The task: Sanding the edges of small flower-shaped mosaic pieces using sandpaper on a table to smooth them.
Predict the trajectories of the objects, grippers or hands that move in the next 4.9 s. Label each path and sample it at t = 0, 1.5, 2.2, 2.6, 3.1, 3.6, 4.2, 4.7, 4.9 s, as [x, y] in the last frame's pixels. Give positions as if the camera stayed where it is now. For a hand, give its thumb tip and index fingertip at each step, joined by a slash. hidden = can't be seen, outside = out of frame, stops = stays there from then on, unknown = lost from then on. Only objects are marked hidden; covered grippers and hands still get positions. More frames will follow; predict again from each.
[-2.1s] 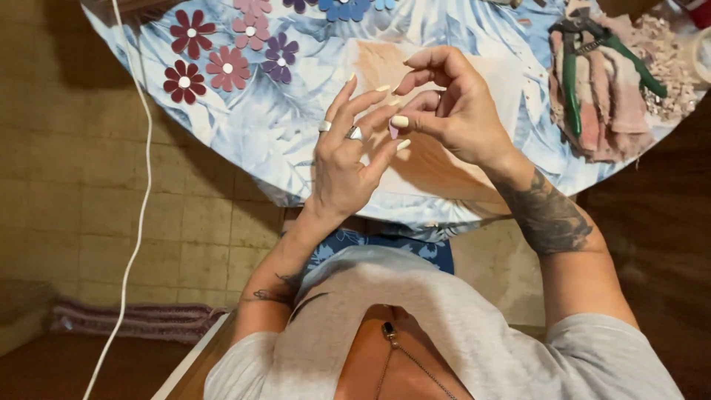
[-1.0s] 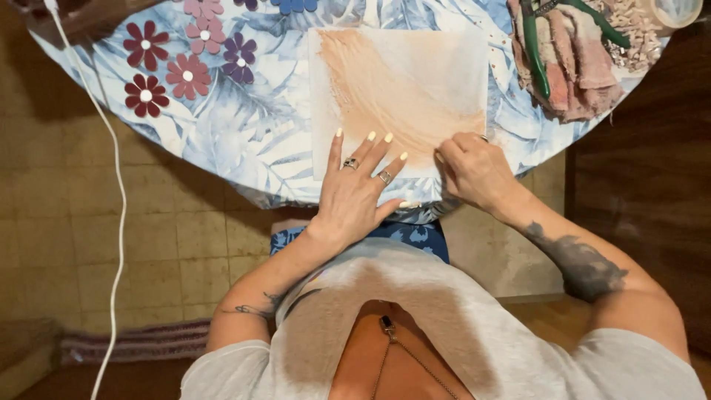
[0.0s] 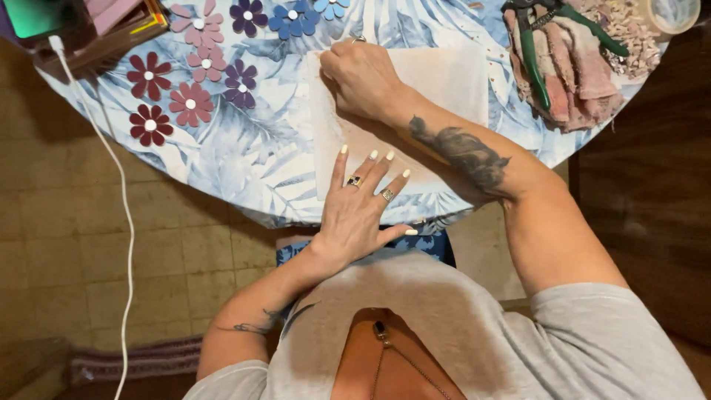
small pink petal-shaped mosaic piece: hidden hidden hidden hidden [427, 146] [421, 160] [419, 163] hidden hidden
left hand: [408, 229]/[404, 175] [415, 235]/[405, 174] [408, 235]/[405, 174] [411, 233]/[404, 176] [402, 170]/[413, 133] [413, 165]/[417, 153] [421, 170]/[416, 152] [418, 211]/[409, 165] [416, 222]/[409, 169]
right hand: [331, 70]/[340, 74] [348, 91]/[355, 89] [350, 73]/[349, 89] [491, 157]/[492, 156] [427, 143]/[426, 161] [432, 145]/[430, 167] [420, 157]/[422, 168] [452, 174]/[465, 172] [435, 162]/[447, 159]

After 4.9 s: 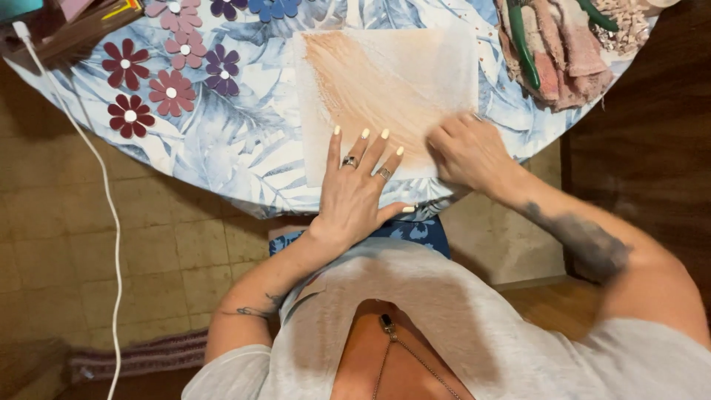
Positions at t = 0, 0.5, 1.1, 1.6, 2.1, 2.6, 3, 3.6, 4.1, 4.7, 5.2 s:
small pink petal-shaped mosaic piece: hidden hidden hidden hidden hidden [418, 133] [414, 141] hidden hidden hidden [401, 127]
left hand: [409, 207]/[401, 153] [411, 209]/[401, 153] [407, 210]/[397, 150] [410, 215]/[401, 150] [411, 190]/[396, 145] [410, 151]/[406, 114] [408, 146]/[403, 141] [399, 191]/[386, 149] [400, 196]/[388, 148] [397, 198]/[385, 149] [398, 156]/[388, 122]
right hand: [427, 145]/[439, 142] [408, 137]/[418, 134] [355, 89]/[371, 94] [314, 34]/[331, 43] [473, 126]/[484, 122] [423, 130]/[431, 147] [425, 124]/[424, 140] [367, 115]/[386, 110] [459, 109]/[449, 109] [457, 106]/[455, 114] [406, 120]/[424, 129]

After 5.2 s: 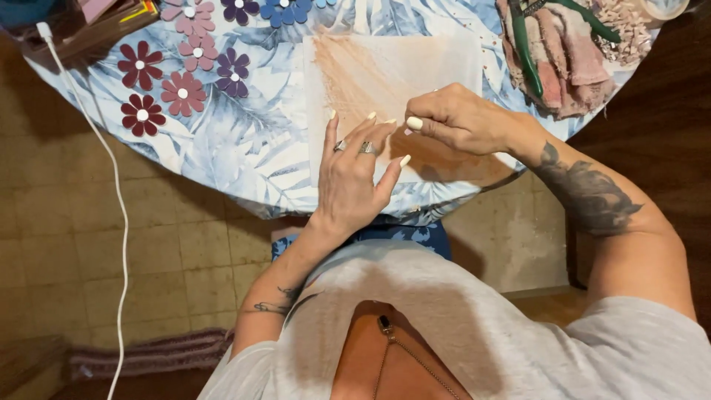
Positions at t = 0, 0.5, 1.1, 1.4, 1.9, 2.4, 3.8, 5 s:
left hand: [404, 159]/[395, 126] [413, 162]/[403, 133] [403, 156]/[393, 122] [404, 148]/[402, 125] [402, 151]/[393, 134] [402, 175]/[389, 138] [400, 208]/[385, 151] [400, 146]/[398, 126]
right hand: [413, 124]/[430, 134] [406, 124]/[424, 134] [399, 146]/[418, 150] [398, 135]/[405, 149] [399, 144]/[398, 155] [421, 152]/[427, 151] [367, 100]/[376, 110] [407, 130]/[418, 146]

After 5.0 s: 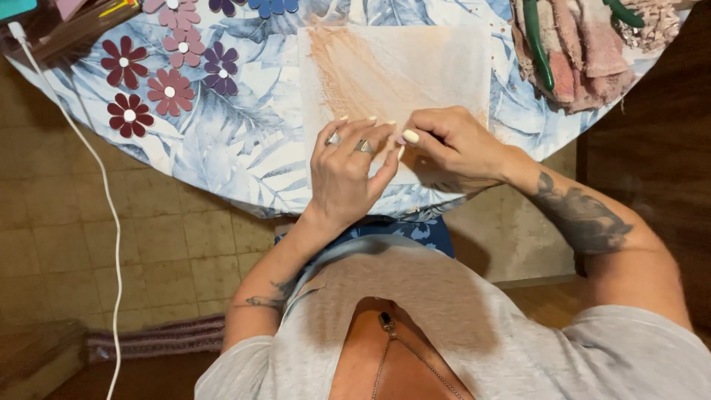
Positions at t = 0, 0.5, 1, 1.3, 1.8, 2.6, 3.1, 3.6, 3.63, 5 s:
left hand: [396, 149]/[393, 128] [390, 201]/[387, 152] [390, 207]/[387, 153] [390, 213]/[385, 156] [393, 214]/[385, 156] [395, 217]/[387, 155] [394, 218]/[384, 159] [383, 161]/[376, 129] [384, 159]/[378, 128] [396, 199]/[385, 152]
right hand: [404, 132]/[415, 148] [357, 69]/[366, 86] [450, 144]/[464, 152] [339, 38]/[343, 49] [434, 159]/[446, 154] [413, 143]/[425, 137] [451, 163]/[454, 154] [401, 132]/[412, 147] [401, 133]/[412, 148] [334, 43]/[348, 51]

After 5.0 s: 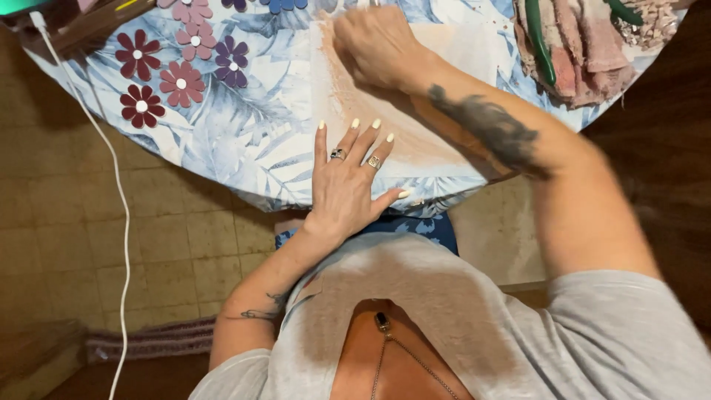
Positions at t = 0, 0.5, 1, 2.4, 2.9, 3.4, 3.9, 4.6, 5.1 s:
small pink petal-shaped mosaic piece: hidden [433, 115] [412, 135] hidden hidden hidden hidden [412, 140] [414, 141]
left hand: [401, 189]/[390, 141] [399, 159]/[386, 126] [406, 144]/[406, 136] [404, 178]/[393, 142] [406, 189]/[391, 141] [405, 196]/[393, 139] [411, 192]/[392, 141] [404, 164]/[410, 125] [399, 163]/[410, 128]
right hand: [342, 36]/[355, 43] [437, 107]/[439, 120] [414, 126]/[422, 141] [460, 133]/[469, 137] [383, 92]/[393, 108] [356, 49]/[365, 60] [507, 113]/[507, 104] [416, 132]/[406, 149] [401, 145]/[413, 159]

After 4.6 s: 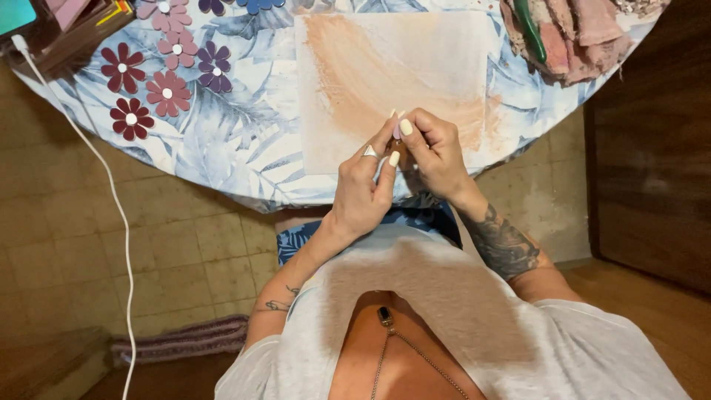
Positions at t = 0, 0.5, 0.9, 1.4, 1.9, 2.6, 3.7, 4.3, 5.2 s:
small pink petal-shaped mosaic piece: [398, 131] [400, 132] [395, 142] [396, 142] [352, 125] [148, 9] hidden hidden hidden
left hand: [391, 156]/[394, 116] [387, 156]/[394, 119] [392, 155]/[395, 127] [387, 154]/[398, 129] [349, 146]/[347, 109] [247, 129]/[208, 87] [253, 127]/[261, 103] [252, 129]/[258, 103] [259, 128]/[262, 103]
right hand: [401, 123]/[392, 141] [387, 137]/[400, 150] [394, 131]/[399, 160] [408, 132]/[406, 165] [350, 114]/[362, 128] [173, 10]/[174, 1] unknown

